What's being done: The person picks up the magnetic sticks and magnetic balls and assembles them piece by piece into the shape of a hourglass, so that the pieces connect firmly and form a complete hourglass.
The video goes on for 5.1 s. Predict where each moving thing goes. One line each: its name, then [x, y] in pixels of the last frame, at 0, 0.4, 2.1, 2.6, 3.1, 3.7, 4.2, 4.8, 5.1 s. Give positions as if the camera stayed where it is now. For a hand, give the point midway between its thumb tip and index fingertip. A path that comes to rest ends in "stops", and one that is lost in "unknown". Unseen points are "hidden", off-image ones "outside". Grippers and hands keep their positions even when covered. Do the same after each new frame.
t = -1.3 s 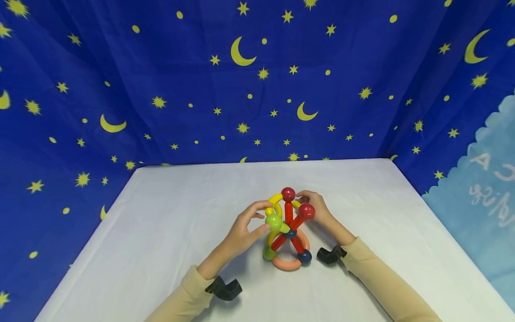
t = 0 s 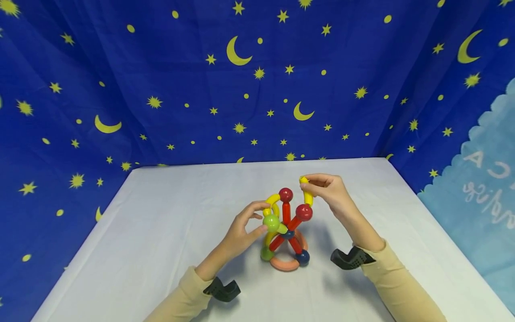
yellow curved magnetic stick: [307, 191] [305, 192] [293, 190] stops
yellow curved magnetic stick: [274, 199] [274, 199] hidden hidden hidden hidden [316, 201] [322, 221] [310, 225]
yellow curved magnetic stick: [267, 213] [268, 214] [263, 206] stops
right hand: [300, 182] [297, 185] [279, 190] [269, 211] [270, 210] [279, 199] [309, 193] [312, 205] [306, 208]

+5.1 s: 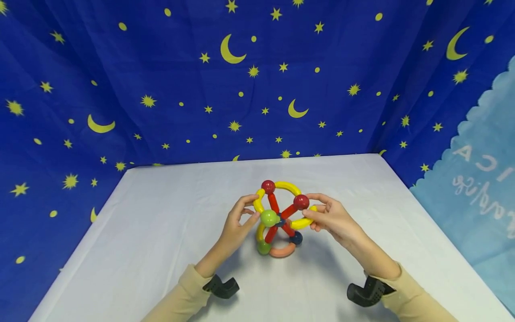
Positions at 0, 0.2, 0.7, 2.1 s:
yellow curved magnetic stick: [305, 221] [299, 221] [289, 220] hidden
right hand: [302, 204] [299, 204] [291, 206] unknown

